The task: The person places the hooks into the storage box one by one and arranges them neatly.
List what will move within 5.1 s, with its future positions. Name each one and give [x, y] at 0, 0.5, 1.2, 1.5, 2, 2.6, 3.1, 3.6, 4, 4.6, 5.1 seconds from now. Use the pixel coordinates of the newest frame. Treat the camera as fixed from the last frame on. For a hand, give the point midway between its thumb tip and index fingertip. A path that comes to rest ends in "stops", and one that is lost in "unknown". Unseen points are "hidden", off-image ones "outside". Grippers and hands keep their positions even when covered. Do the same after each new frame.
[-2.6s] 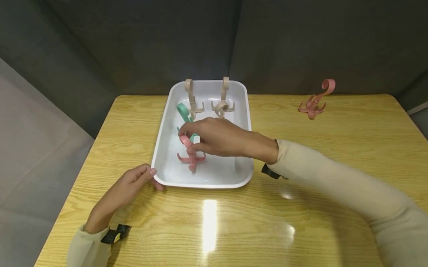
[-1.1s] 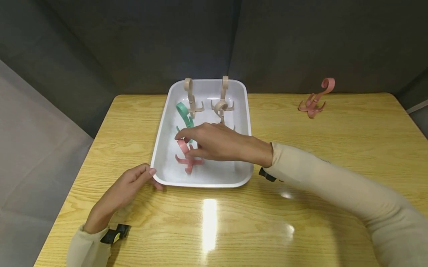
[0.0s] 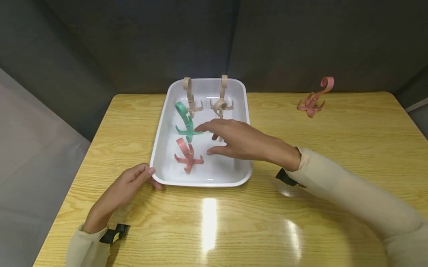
right hand: [209, 143] [228, 140] [258, 123] [276, 110] [293, 99] [306, 90] [319, 86] [324, 84] [326, 82] stops

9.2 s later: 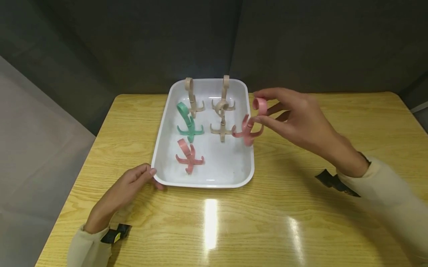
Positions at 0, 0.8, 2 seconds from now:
pink plastic hook: [250, 124] [231, 145] [225, 154]
right hand: [260, 111] [237, 135] [229, 144]

